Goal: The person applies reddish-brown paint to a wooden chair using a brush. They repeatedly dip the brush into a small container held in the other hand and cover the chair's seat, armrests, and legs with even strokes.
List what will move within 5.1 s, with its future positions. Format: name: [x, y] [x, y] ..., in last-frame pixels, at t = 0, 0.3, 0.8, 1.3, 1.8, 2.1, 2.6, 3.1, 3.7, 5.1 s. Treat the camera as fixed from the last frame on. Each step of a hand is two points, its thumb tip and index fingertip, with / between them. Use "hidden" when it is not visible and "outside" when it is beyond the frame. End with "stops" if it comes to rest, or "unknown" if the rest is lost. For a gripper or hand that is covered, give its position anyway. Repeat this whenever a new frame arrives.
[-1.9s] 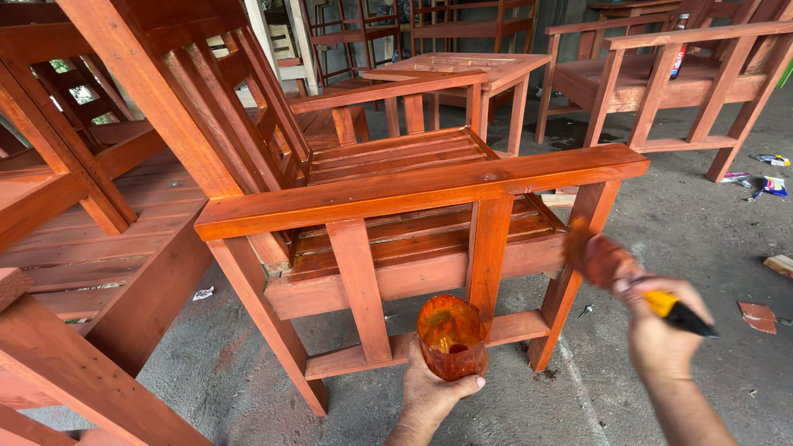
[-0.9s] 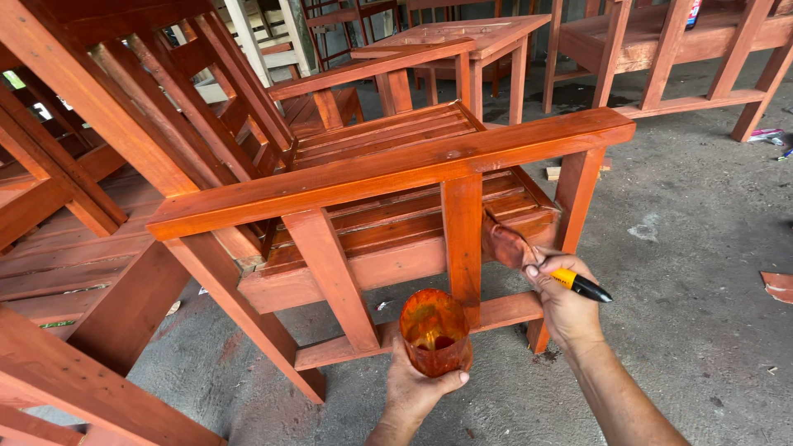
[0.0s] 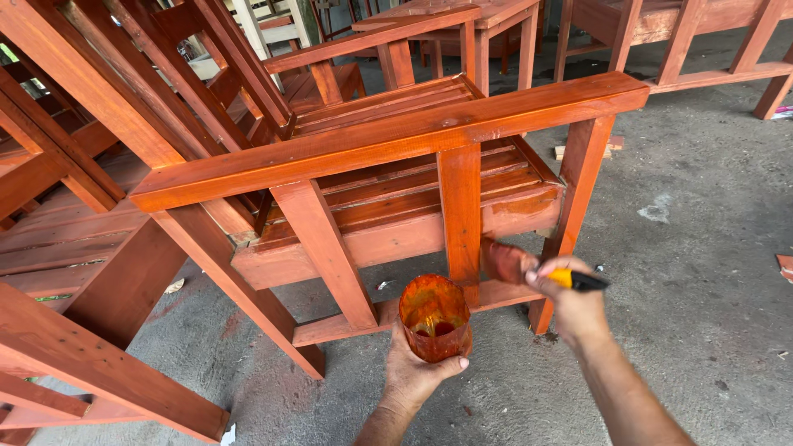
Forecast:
orange-stained plastic paint cup: [435, 318] [433, 314] [431, 316] [433, 321] [429, 325] [414, 326] [420, 324] [425, 327] [425, 328] [422, 332]
paintbrush with yellow and black handle: [539, 271] [548, 238] [544, 272] [548, 280] [524, 297] [530, 267] [518, 276] [505, 314] [524, 304] [527, 292]
left hand: [468, 362]/[422, 307] [467, 357]/[420, 307] [464, 358]/[418, 309] [466, 362]/[417, 313] [463, 368]/[412, 319] [449, 366]/[401, 318] [454, 368]/[408, 316] [459, 370]/[413, 321] stops
right hand: [527, 273]/[540, 269] [543, 243]/[560, 242] [538, 272]/[550, 270] [543, 277]/[555, 276] [512, 299]/[518, 298] [515, 262]/[525, 259] [509, 274]/[512, 272] [503, 326]/[492, 323] [519, 316]/[508, 311] [516, 280]/[528, 278]

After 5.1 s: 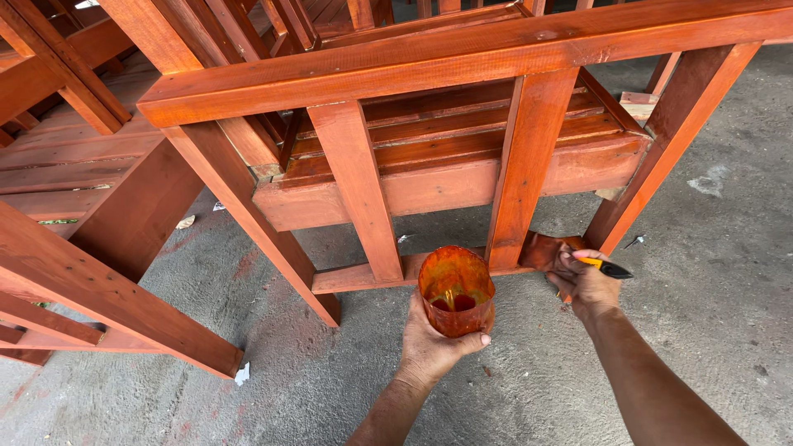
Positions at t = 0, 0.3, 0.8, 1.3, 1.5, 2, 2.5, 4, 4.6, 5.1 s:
orange-stained plastic paint cup: [455, 291] [454, 292] [449, 292] [434, 295] [433, 299] [437, 295] [446, 293] [479, 295] [494, 276] [521, 233]
paintbrush with yellow and black handle: [572, 258] [573, 269] [569, 252] [547, 223] [531, 225] [532, 218] [538, 214] [577, 252] [561, 255] [580, 240]
left hand: [491, 339]/[440, 280] [492, 338]/[440, 281] [486, 339]/[435, 284] [472, 340]/[419, 283] [470, 344]/[419, 288] [475, 342]/[425, 284] [480, 339]/[432, 284] [514, 347]/[463, 285] [531, 328]/[476, 264] [556, 292]/[491, 223]
right hand: [561, 244]/[576, 243] [565, 258]/[577, 254] [559, 236]/[571, 234] [534, 213]/[544, 206] [517, 212]/[516, 203] [514, 227]/[513, 218] [516, 202]/[514, 198] [568, 258]/[570, 247] [554, 276]/[542, 252] [557, 269]/[550, 244]

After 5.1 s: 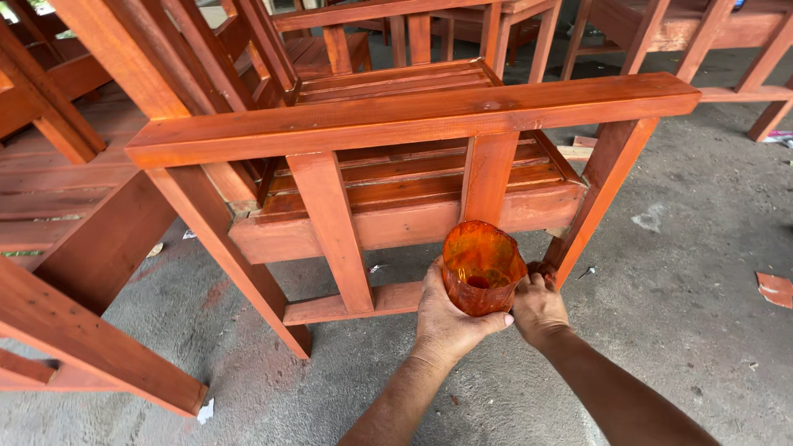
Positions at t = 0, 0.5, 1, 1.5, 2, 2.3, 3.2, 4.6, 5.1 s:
orange-stained plastic paint cup: [481, 268] [491, 275] [486, 293] [479, 287] [472, 292] [475, 295] [492, 325] [476, 316] [480, 317]
paintbrush with yellow and black handle: [535, 273] [542, 270] [545, 264] [550, 261] [537, 291] [562, 270] [580, 290] [569, 257] [612, 246]
left hand: [511, 322]/[454, 258] [516, 327]/[467, 262] [505, 344]/[472, 275] [499, 335]/[466, 270] [488, 340]/[463, 278] [492, 344]/[464, 277] [500, 371]/[477, 297] [483, 359]/[474, 295] [488, 361]/[473, 296]
right hand: [516, 300]/[510, 277] [540, 252]/[512, 242] [516, 293]/[525, 267] [539, 266]/[536, 256] [532, 305]/[529, 287] [559, 278]/[557, 273] [562, 309]/[569, 300] [557, 262]/[567, 266] [599, 246]/[605, 258]

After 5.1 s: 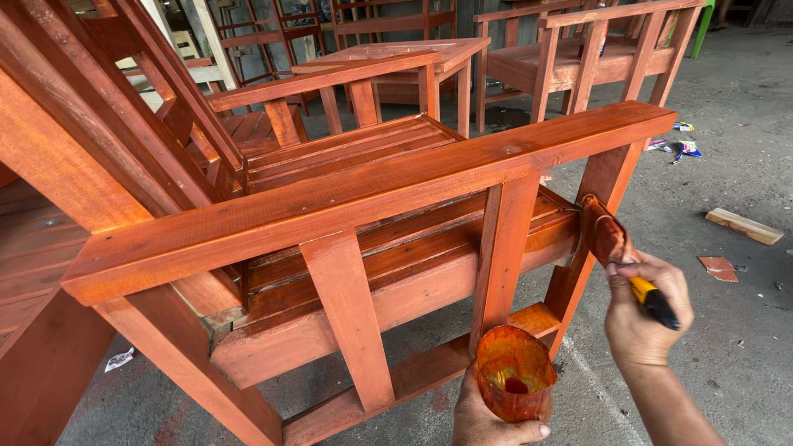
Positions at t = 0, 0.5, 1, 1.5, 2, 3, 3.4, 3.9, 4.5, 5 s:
orange-stained plastic paint cup: [514, 373] [506, 369] [512, 372] [505, 370] [510, 370] [514, 369] [512, 366] [515, 363] [508, 356] [504, 361]
paintbrush with yellow and black handle: [626, 264] [613, 285] [607, 280] [584, 296] [575, 288] [579, 308] [640, 269] [611, 223] [606, 268] [556, 309]
right hand: [612, 267]/[624, 278] [598, 286]/[608, 295] [607, 287]/[624, 285] [572, 303]/[586, 303] [575, 291]/[590, 291] [573, 313]/[588, 313] [631, 274]/[649, 274] [603, 230]/[608, 234] [595, 280]/[603, 286] [556, 326]/[548, 316]

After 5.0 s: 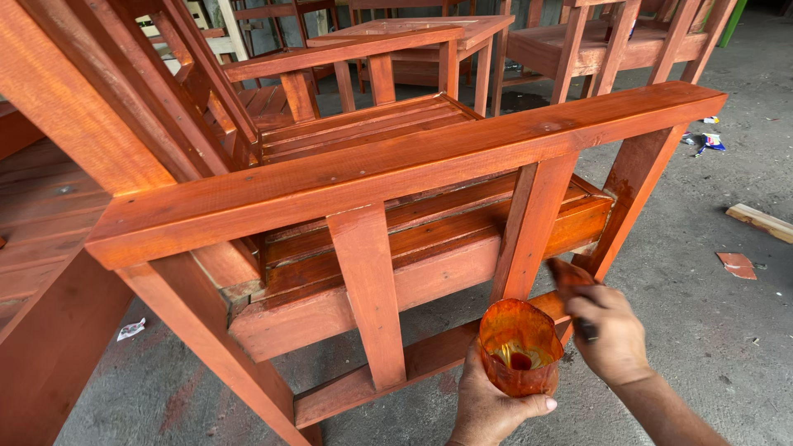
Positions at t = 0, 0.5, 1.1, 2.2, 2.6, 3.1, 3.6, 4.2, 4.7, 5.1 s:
orange-stained plastic paint cup: [519, 347] [522, 350] [530, 353] [528, 340] [525, 342] [527, 342] [537, 344] [536, 333] [541, 332] [549, 310]
paintbrush with yellow and black handle: [574, 297] [567, 284] [588, 289] [583, 275] [603, 263] [616, 243] [607, 191] [602, 180] [620, 189] [637, 168]
left hand: [555, 398]/[500, 332] [560, 400]/[507, 332] [567, 405]/[518, 334] [568, 391]/[510, 326] [565, 392]/[509, 329] [564, 391]/[510, 328] [575, 394]/[520, 325] [573, 382]/[518, 304] [573, 379]/[511, 302] [590, 362]/[516, 285]
right hand: [572, 315]/[565, 304] [567, 321]/[550, 313] [591, 315]/[580, 301] [573, 312]/[562, 305] [604, 283]/[592, 284] [604, 278]/[591, 268] [609, 220]/[592, 211] [597, 202]/[578, 190] [613, 218]/[599, 207] [626, 186]/[625, 176]

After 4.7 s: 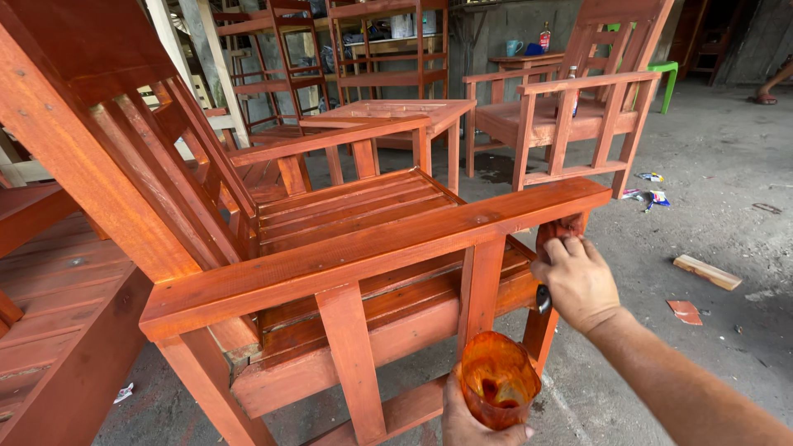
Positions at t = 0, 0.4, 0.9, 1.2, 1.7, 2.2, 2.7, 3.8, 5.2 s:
orange-stained plastic paint cup: [498, 379] [502, 359] [496, 357] [498, 360] [494, 364] [498, 372] [499, 377] [497, 378] [518, 373]
paintbrush with yellow and black handle: [553, 255] [562, 240] [543, 268] [537, 252] [551, 265] [572, 304] [563, 350] [567, 329] [556, 357]
left hand: [524, 420]/[474, 354] [536, 404]/[476, 338] [530, 406]/[466, 345] [538, 407]/[472, 345] [530, 409]/[468, 349] [538, 418]/[473, 360] [536, 418]/[474, 362] [535, 424]/[471, 364] [556, 426]/[497, 364]
right hand: [550, 279]/[539, 270] [556, 253]/[553, 246] [543, 290]/[537, 277] [541, 270]/[527, 262] [553, 283]/[551, 274] [560, 317]/[569, 315] [553, 353]/[557, 350] [558, 337]/[563, 335] [560, 376]/[552, 363]

